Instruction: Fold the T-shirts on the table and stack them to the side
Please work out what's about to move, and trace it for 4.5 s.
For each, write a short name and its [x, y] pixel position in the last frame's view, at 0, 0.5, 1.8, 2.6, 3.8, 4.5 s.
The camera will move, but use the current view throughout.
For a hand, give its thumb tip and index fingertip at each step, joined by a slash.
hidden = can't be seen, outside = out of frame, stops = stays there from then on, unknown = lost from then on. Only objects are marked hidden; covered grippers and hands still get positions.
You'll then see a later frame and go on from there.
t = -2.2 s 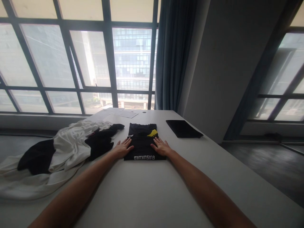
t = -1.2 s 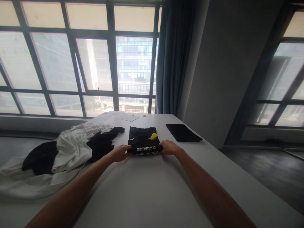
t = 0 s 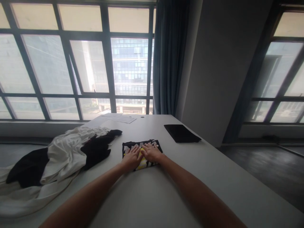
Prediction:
black T-shirt with white and yellow print: [142, 154] [141, 155] [141, 156] [162, 133] [168, 121] hidden
left hand: [143, 154]/[142, 149] [135, 150]/[130, 145] [127, 148]/[127, 146] [127, 151]/[126, 148] stops
right hand: [141, 151]/[141, 146] [147, 147]/[151, 142] [147, 146]/[152, 145] [168, 121]/[168, 119] [171, 111]/[172, 109] unknown

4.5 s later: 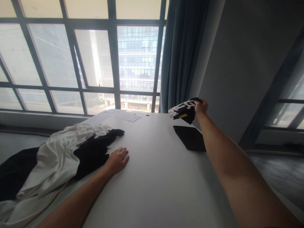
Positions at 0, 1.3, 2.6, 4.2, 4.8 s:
plain white T-shirt: [58, 154] [58, 154] [58, 154] [61, 148] [146, 154]

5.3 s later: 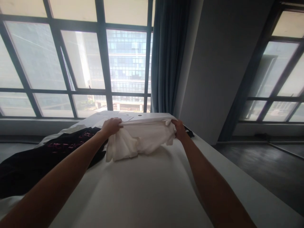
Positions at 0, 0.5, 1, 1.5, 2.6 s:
plain white T-shirt: [140, 137] [149, 140] [138, 161] [134, 157] [125, 145]
left hand: [121, 126]/[121, 126] [119, 123]/[117, 126] [147, 138]/[150, 132] [124, 125]/[124, 124] [118, 116]/[120, 118]
right hand: [170, 119]/[168, 121] [182, 119]/[179, 119] [159, 133]/[153, 123] [158, 140]/[158, 140] [157, 140]/[151, 134]

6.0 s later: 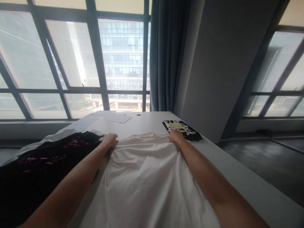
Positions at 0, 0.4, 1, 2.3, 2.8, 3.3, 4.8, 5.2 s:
plain white T-shirt: [145, 181] [145, 167] [152, 173] [150, 177] [151, 182] [150, 182] [152, 214] [152, 211]
left hand: [118, 141]/[118, 139] [114, 126]/[114, 126] [122, 143]/[120, 140] [119, 196]/[114, 196] outside/[95, 221] [90, 224]/[96, 218] [121, 198]/[123, 180] [111, 178]/[110, 167]
right hand: [169, 136]/[168, 134] [171, 123]/[171, 123] [173, 134]/[174, 133] [183, 175]/[185, 172] [204, 191]/[195, 183] [220, 185]/[201, 175] [182, 170]/[178, 162] [182, 164]/[182, 154]

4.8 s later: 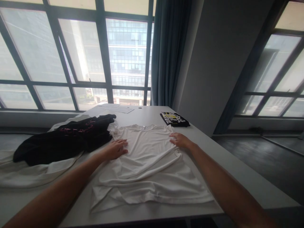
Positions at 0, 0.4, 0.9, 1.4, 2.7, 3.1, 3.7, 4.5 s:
plain white T-shirt: [147, 163] [148, 164] [147, 164] [149, 163] [142, 163] stops
left hand: [128, 150]/[129, 145] [121, 142]/[120, 138] unknown
right hand: [169, 141]/[168, 138] [171, 139]/[172, 134] [176, 135]/[175, 130] [175, 134]/[175, 132] [139, 131]/[137, 129] [145, 139]/[146, 133] [142, 140]/[141, 134] [147, 134]/[147, 129]

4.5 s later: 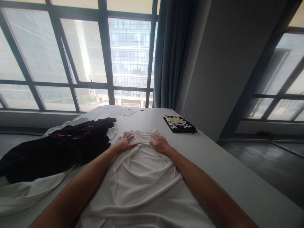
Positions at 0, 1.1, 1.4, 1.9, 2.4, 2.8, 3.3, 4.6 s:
plain white T-shirt: [144, 174] [142, 159] [143, 158] [142, 148] [143, 141] [145, 140] stops
left hand: [137, 145]/[134, 136] [134, 140]/[133, 137] [134, 141]/[133, 137] [133, 139]/[132, 135] [130, 137]/[130, 133] [128, 149]/[124, 146] [124, 142]/[123, 140] [129, 151]/[130, 151]
right hand: [150, 142]/[150, 135] [141, 131]/[142, 126] [136, 139]/[141, 133] [138, 131]/[141, 128] [147, 125]/[149, 123] [164, 144]/[167, 143] [172, 144]/[174, 142] [164, 151]/[166, 149]

